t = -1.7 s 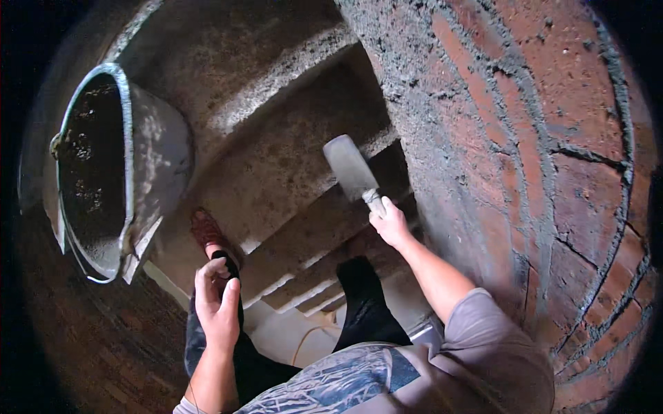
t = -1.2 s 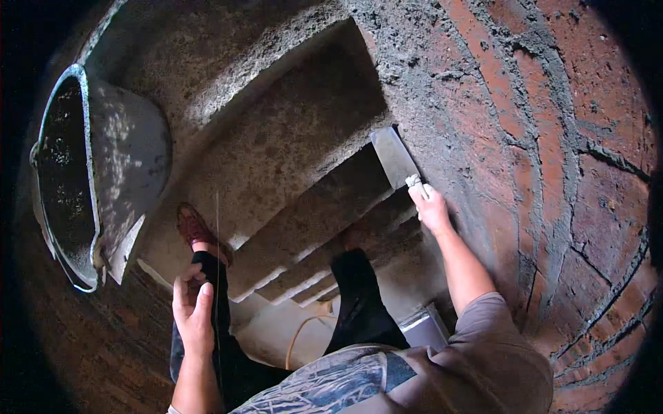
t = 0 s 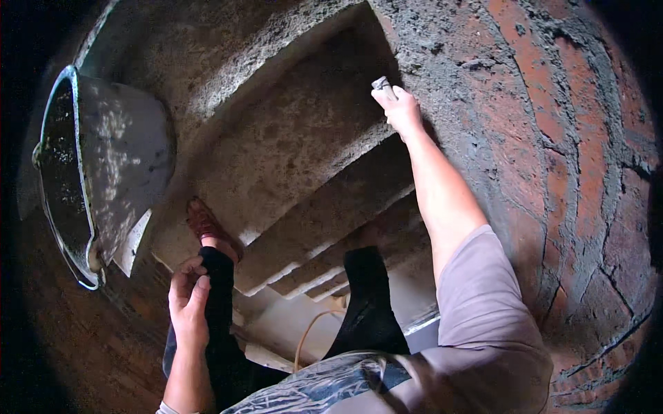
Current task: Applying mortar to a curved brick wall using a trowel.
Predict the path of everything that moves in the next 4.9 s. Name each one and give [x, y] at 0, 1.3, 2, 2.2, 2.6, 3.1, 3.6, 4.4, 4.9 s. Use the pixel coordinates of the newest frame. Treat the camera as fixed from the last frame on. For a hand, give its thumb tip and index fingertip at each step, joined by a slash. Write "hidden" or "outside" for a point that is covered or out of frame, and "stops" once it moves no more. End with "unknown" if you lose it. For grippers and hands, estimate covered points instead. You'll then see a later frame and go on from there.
metal trowel with pale handle: [377, 75] [340, 157] [394, 157] [389, 148] [407, 165] [390, 139] [373, 99] [345, 78] [322, 116]
left hand: [206, 283]/[201, 264] [229, 283]/[227, 264] [238, 280]/[238, 262] stops
right hand: [376, 96]/[385, 106] [357, 207]/[361, 194] [404, 183]/[408, 185] [396, 175]/[401, 177] [416, 189]/[419, 196] [399, 157]/[404, 167] [384, 105]/[389, 128] [345, 92]/[346, 108] [337, 132]/[344, 143]

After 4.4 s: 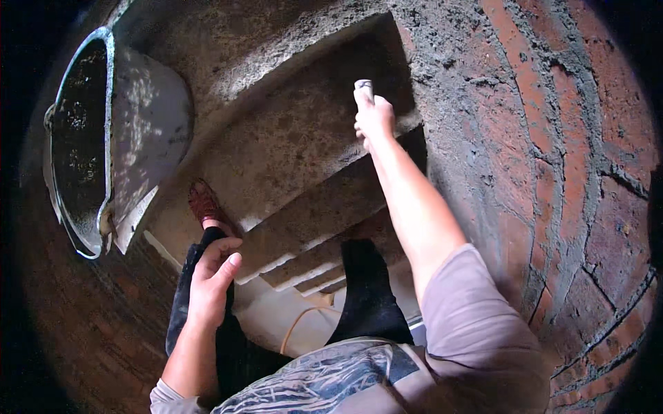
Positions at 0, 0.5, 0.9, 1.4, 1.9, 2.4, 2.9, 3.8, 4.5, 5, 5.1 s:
metal trowel with pale handle: [362, 81] [336, 114] [387, 85] [392, 81] [386, 80] [384, 84] [396, 64] [393, 123] [395, 98] [385, 79] [387, 81]
right hand: [361, 94]/[359, 109] [349, 130]/[354, 141] [402, 101]/[400, 114] [395, 99]/[406, 109] [390, 104]/[398, 108] [392, 111]/[395, 109] [415, 141]/[424, 124] [404, 157]/[408, 145] [410, 120]/[408, 114] [396, 106]/[396, 100] [392, 101]/[393, 95]

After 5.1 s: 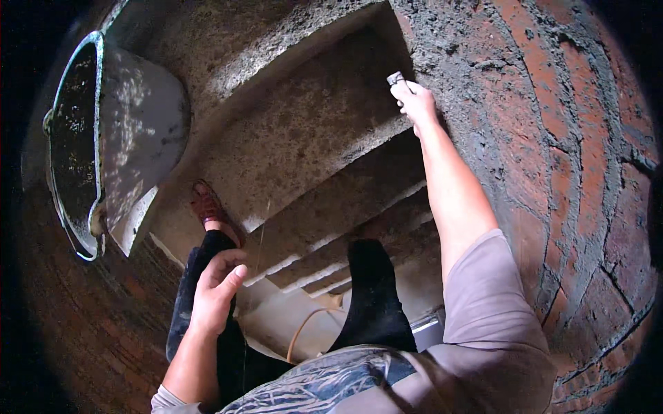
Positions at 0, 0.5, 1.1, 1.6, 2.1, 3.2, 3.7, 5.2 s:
metal trowel with pale handle: [390, 72] [391, 76] [320, 23] [329, 51] [368, 29] [301, 41] outside outside
left hand: [244, 270]/[245, 256] [244, 268]/[246, 256] [251, 263]/[252, 249] [262, 257]/[264, 244] [260, 254]/[262, 241] [252, 251]/[256, 237] [245, 247]/[250, 236] [255, 244]/[257, 229]
right hand: [396, 93]/[396, 87] [396, 100]/[399, 91] [369, 145]/[378, 88] [363, 107]/[374, 83] [406, 50]/[410, 35] [334, 49]/[351, 54] [283, 4]/[304, 19] outside/[382, 3]

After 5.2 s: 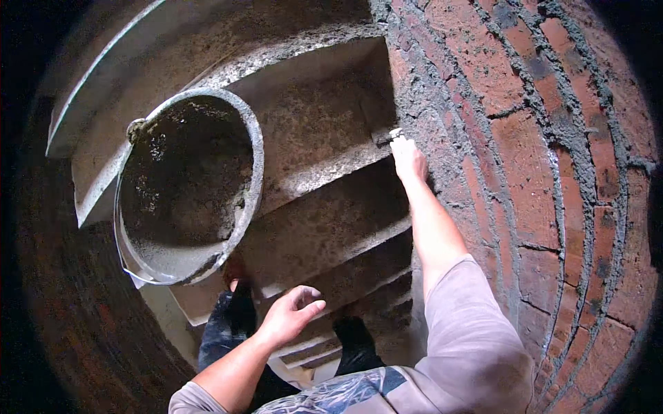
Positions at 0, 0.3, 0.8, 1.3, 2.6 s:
metal trowel with pale handle: [383, 126] [387, 128] [283, 104] [386, 106] [307, 189]
right hand: [392, 144]/[404, 151] [396, 159]/[406, 161] [328, 162]/[331, 142] [377, 124]/[381, 127] [320, 225]/[327, 234]

